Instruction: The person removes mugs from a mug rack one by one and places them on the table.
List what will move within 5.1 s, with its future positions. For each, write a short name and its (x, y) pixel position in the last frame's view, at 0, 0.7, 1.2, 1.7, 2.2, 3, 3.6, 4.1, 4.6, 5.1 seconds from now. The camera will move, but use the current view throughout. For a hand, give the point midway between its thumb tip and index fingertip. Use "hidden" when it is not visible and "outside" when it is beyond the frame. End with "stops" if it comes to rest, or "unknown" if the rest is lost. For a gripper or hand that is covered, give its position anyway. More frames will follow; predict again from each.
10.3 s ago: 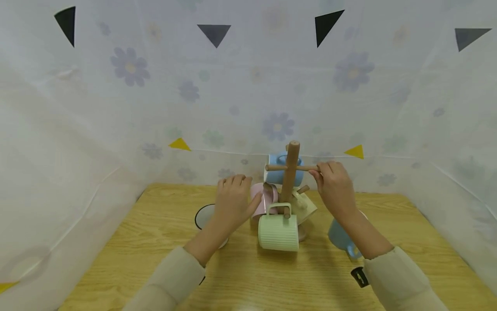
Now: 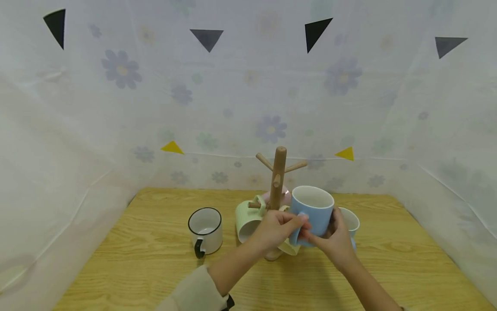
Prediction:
light blue mug: (311, 213) (294, 221) (269, 232) (236, 233) (195, 231) (166, 227) stops
left hand: (310, 224) (298, 238) (271, 250) (237, 252) (191, 249) (163, 240) (164, 235) (167, 234) (168, 234) (168, 238)
right hand: (314, 216) (301, 226) (304, 216) (298, 215) stops

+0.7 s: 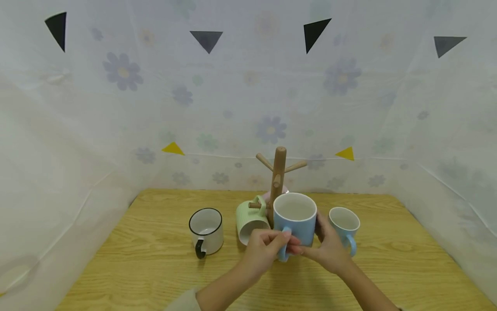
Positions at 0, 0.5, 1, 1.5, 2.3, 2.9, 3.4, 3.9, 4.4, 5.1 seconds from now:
light blue mug: (294, 220) (269, 232) (236, 232) (196, 231) (167, 227) stops
left hand: (298, 238) (271, 250) (237, 252) (192, 249) (164, 240) (165, 235) (168, 235) (169, 234) (169, 238) (163, 245)
right hand: (302, 226) (304, 216) (298, 215) stops

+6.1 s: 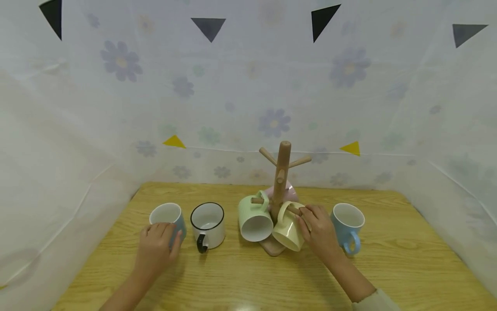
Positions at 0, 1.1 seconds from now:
left hand: (179, 229) (248, 207)

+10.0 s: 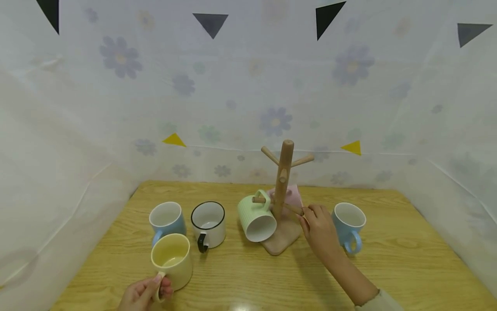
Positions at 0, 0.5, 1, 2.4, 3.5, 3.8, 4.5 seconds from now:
left hand: (169, 279) (168, 277) (167, 278) (189, 268) (241, 248) (246, 241) (256, 216)

